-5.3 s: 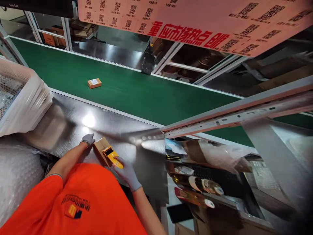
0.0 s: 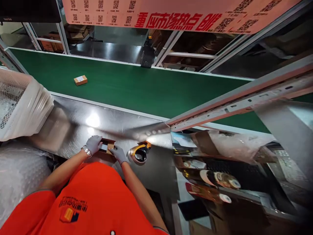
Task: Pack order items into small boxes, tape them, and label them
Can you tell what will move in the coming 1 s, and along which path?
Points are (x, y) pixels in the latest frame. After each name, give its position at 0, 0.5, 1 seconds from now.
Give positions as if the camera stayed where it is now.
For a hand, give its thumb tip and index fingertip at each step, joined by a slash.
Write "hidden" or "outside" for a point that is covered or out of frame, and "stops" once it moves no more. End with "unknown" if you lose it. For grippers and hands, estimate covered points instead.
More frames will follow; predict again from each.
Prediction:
left hand: (100, 143)/(100, 139) (98, 152)/(96, 145) unknown
right hand: (109, 148)/(109, 148) (108, 148)/(109, 148) (112, 143)/(112, 137)

